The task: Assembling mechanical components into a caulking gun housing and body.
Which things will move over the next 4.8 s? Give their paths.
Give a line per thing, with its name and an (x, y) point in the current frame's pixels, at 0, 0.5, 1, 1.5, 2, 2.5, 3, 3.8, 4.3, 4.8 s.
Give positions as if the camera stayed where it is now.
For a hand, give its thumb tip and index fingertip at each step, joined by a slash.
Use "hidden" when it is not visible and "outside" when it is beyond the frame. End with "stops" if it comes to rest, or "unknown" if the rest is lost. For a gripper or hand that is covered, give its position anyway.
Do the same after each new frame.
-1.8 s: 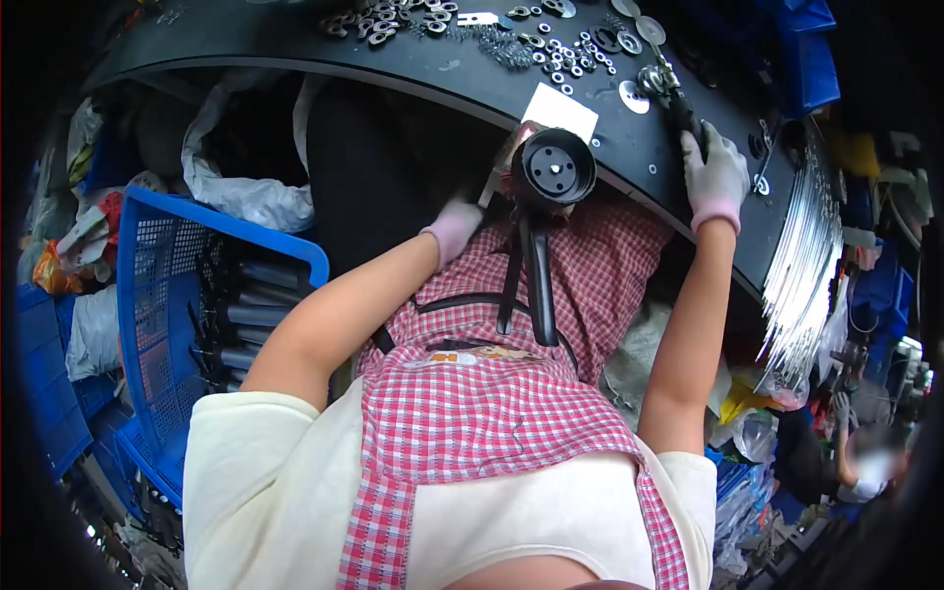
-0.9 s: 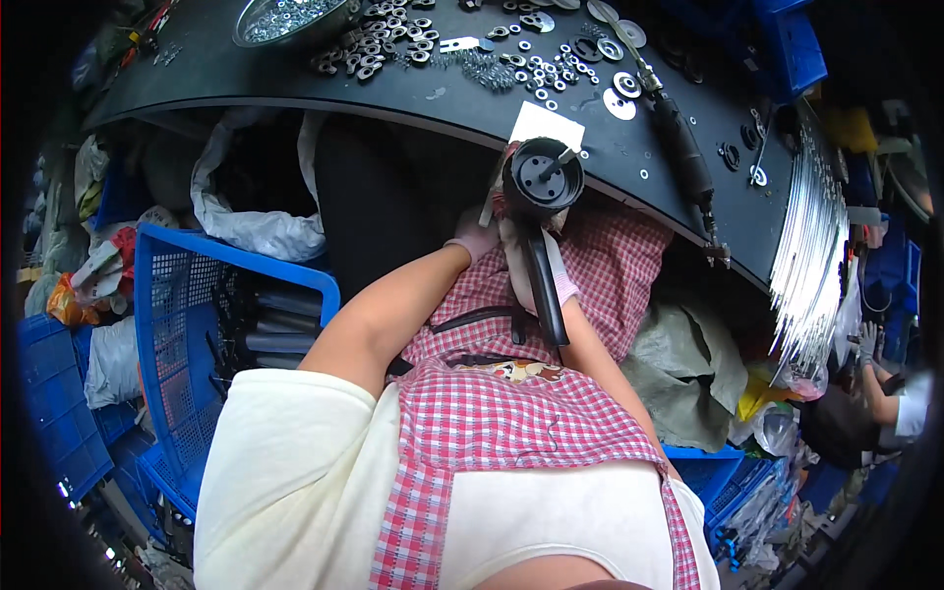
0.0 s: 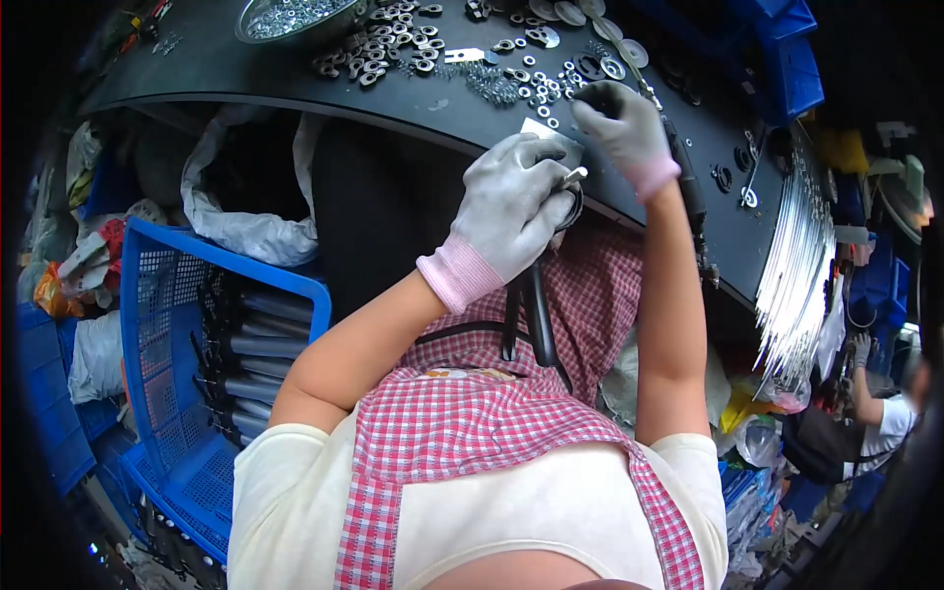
black pneumatic driver: (680, 170) hidden hidden hidden hidden hidden hidden (673, 167) (676, 171) (651, 148)
small steel nut: hidden hidden hidden hidden hidden hidden hidden (630, 196) (609, 187) (574, 174)
left hand: (564, 200)/(563, 184) (560, 199)/(556, 183) (562, 198)/(558, 183) (561, 197)/(558, 181) (559, 198)/(559, 180) (558, 196)/(560, 178) (559, 198)/(554, 180) (546, 199)/(542, 195) (536, 199)/(534, 197) (559, 199)/(553, 187)
right hand: (575, 112)/(577, 105) (593, 185)/(583, 145) (595, 194)/(584, 147) (584, 188)/(573, 165) (582, 189)/(570, 156) (582, 188)/(574, 161) (593, 174)/(581, 145) (678, 209)/(703, 183) (672, 228)/(679, 210) (579, 181)/(596, 161)

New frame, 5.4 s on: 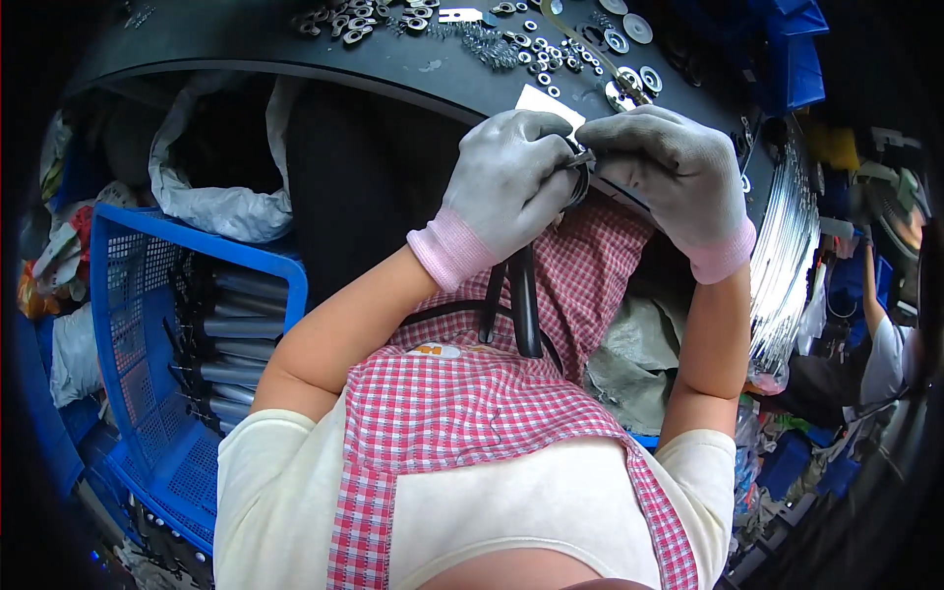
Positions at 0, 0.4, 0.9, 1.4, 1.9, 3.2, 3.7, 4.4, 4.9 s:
small steel nut: (586, 156) (587, 157) (588, 157) (585, 153) hidden (586, 157) (589, 153) (562, 154) (520, 160)
left hand: (563, 175)/(562, 155) (566, 177)/(565, 154) (568, 174)/(560, 158) (562, 172)/(559, 158) (558, 173)/(559, 154) (560, 173)/(565, 155) (559, 174)/(557, 159) (557, 171)/(550, 160) (539, 175)/(538, 161)
right hand: (598, 166)/(588, 131) (600, 162)/(585, 141) (592, 165)/(586, 136) (592, 164)/(592, 131) (592, 167)/(590, 141) (599, 161)/(589, 133) (616, 177)/(619, 137) (652, 167)/(597, 149) (643, 206)/(596, 162)

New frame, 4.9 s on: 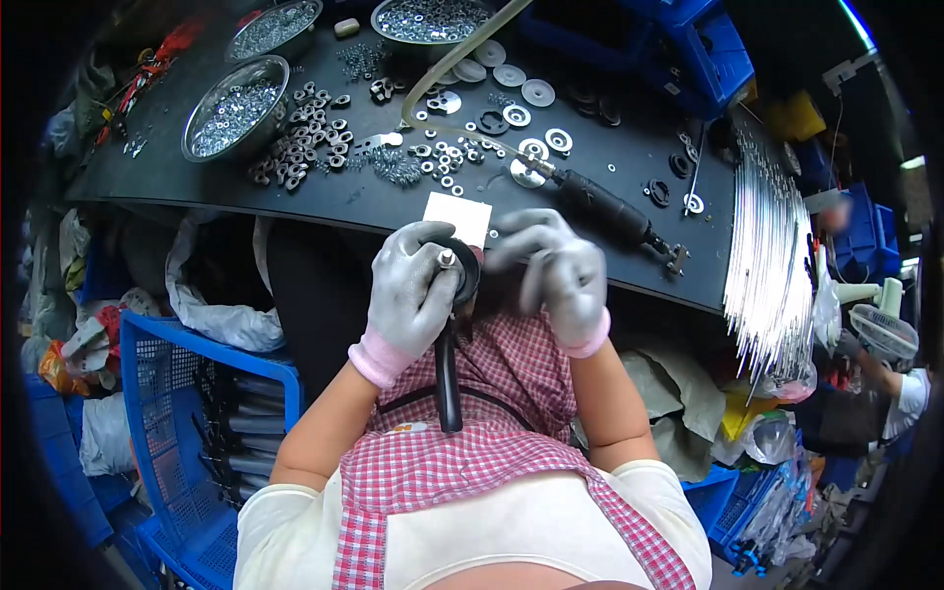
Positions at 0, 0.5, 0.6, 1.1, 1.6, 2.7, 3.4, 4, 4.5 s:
round metal washer disc: hidden hidden hidden (586, 117) (467, 229) (467, 270) hidden hidden hidden
white plastic plunger disc: (538, 93) (538, 93) (538, 93) (538, 93) (538, 93) (538, 93) (480, 246) (476, 259) (494, 244)
left hand: (451, 273)/(449, 260) (471, 271)/(449, 235) (461, 266)/(439, 234) (451, 259)/(440, 241) (465, 290)/(434, 203) (479, 292)/(477, 246) (504, 290)/(477, 224) (503, 297)/(478, 229) (508, 286)/(480, 213)
right hand: (521, 281)/(486, 250) (583, 141)/(580, 124) (571, 150)/(563, 125) (567, 140)/(560, 109) (481, 250)/(446, 210) (565, 95)/(564, 78) (505, 270)/(482, 253) (483, 196)/(499, 186) (486, 168)/(494, 157)

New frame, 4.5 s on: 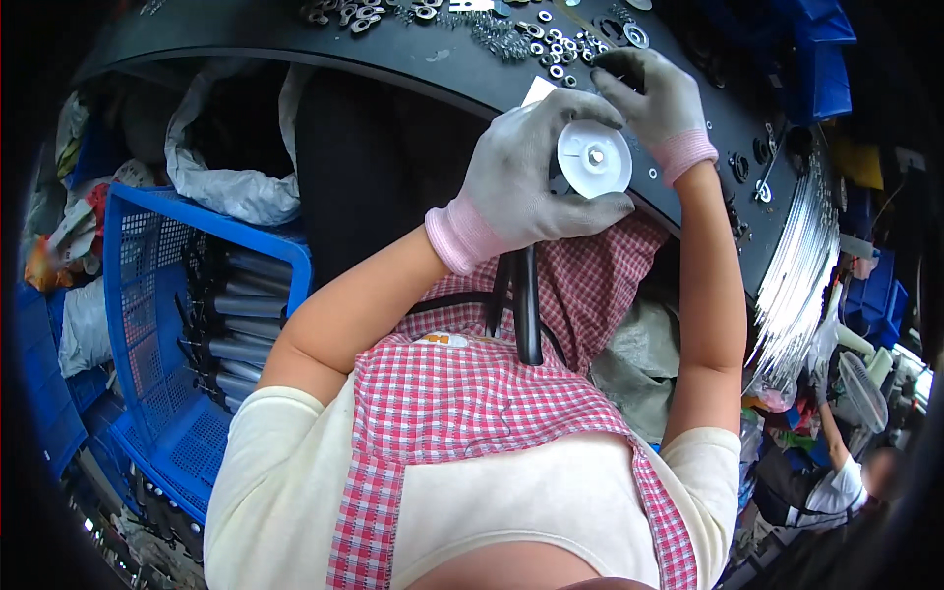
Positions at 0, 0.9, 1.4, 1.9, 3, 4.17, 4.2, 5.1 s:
black caulking gun handle with rod: (555, 192) (556, 199) (557, 201) (558, 198) (550, 191) (769, 466) (771, 473) (702, 281)
white plastic plunger disc: (594, 158) (607, 167) (612, 167) (612, 162) (607, 159) (847, 460) (850, 465) hidden
left hand: (610, 210)/(606, 122) (633, 212)/(609, 124) (628, 212)/(612, 123) (622, 207)/(609, 120) (587, 213)/(571, 90) (536, 314)/(552, 274) (515, 312)/(522, 291) (629, 283)/(620, 269)
right hand: (600, 76)/(605, 68) (623, 177)/(621, 146) (610, 177)/(620, 147) (623, 190)/(611, 153) (621, 192)/(633, 106) (834, 549)/(858, 515) (847, 537)/(872, 500) (666, 339)/(722, 341)

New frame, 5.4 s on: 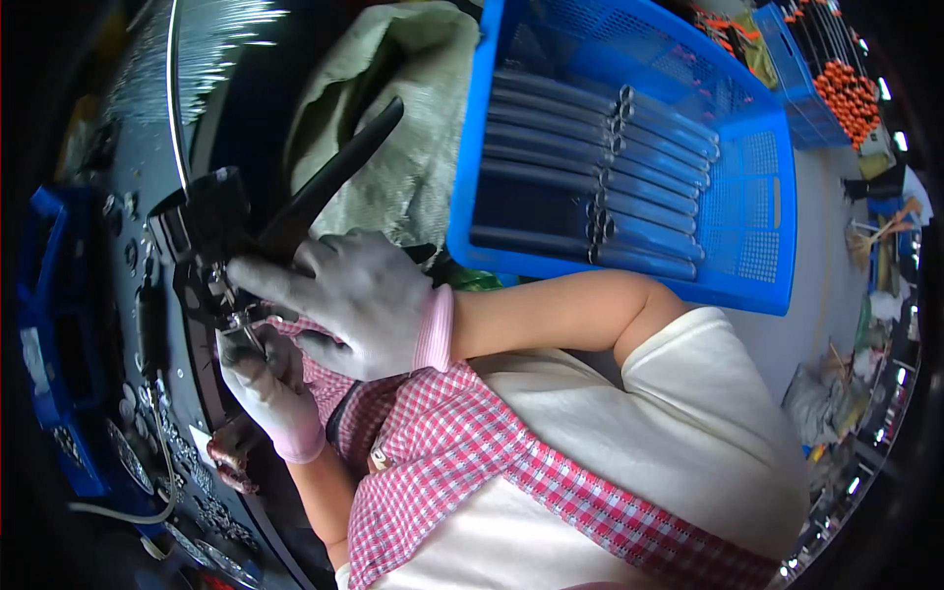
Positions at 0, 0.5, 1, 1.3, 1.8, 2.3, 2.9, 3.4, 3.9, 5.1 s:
black caulking gun handle with rod: (214, 258) (165, 396) (251, 371) (256, 377) (272, 391) (245, 400) (253, 451) (278, 565) (304, 502) (314, 491)
aluminium barrel tube: hidden (652, 241) (643, 84) hidden hidden (88, 389) (160, 224) (162, 400) (281, 355) (314, 323)
left hand: (227, 344)/(260, 326) (188, 435)/(205, 414) (257, 416)/(263, 414) (272, 426)/(272, 416) (286, 449)/(271, 437) (242, 438)/(253, 425) (249, 414)/(178, 412) (268, 550)/(226, 546) (313, 494)/(277, 478) (327, 483)/(283, 467)
right hand: (310, 340)/(238, 267) (626, 248)/(619, 222) (750, 55)/(731, 27) unknown

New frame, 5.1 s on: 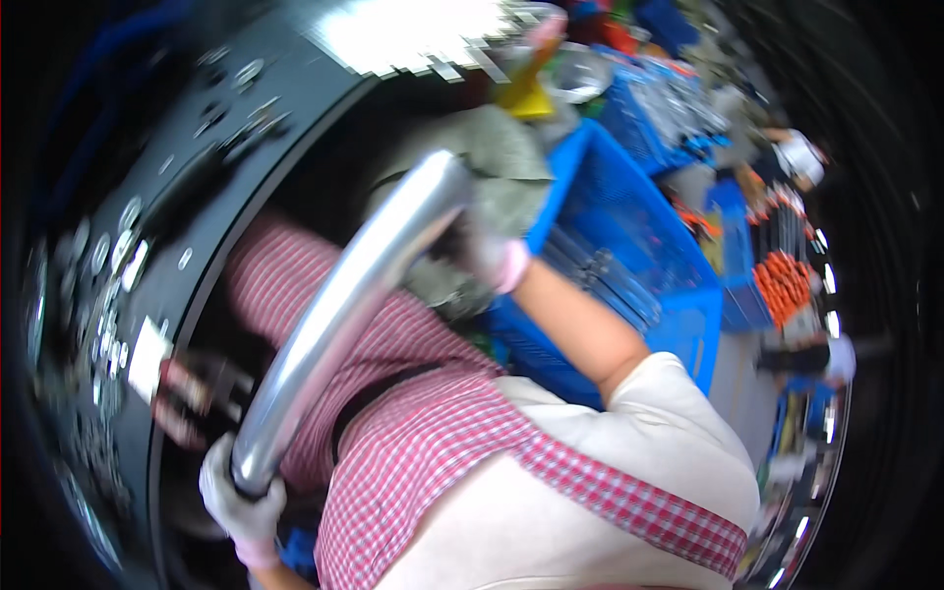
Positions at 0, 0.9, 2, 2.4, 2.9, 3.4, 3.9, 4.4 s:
black caulking gun handle with rod: (251, 484) (267, 505) (292, 522) (293, 514) (291, 517) outside outside outside
aluminium barrel tube: (339, 310) (374, 324) (327, 393) (325, 382) (313, 375) (133, 271) outside outside
black ribbed end cap: (457, 229) (508, 168) (521, 159) (486, 159) (481, 98) (283, 271) (155, 507) (355, 583)
left hand: (268, 481)/(225, 441) (289, 500)/(245, 470) (312, 508)/(243, 474) (315, 506)/(239, 471) (308, 507)/(240, 480) outside outside outside
right hand: (439, 203)/(411, 217) (511, 223)/(511, 157) (522, 206)/(458, 115) (468, 137)/(430, 122) (525, 141)/(434, 92) outside (202, 522)/(122, 523) (368, 567)/outside

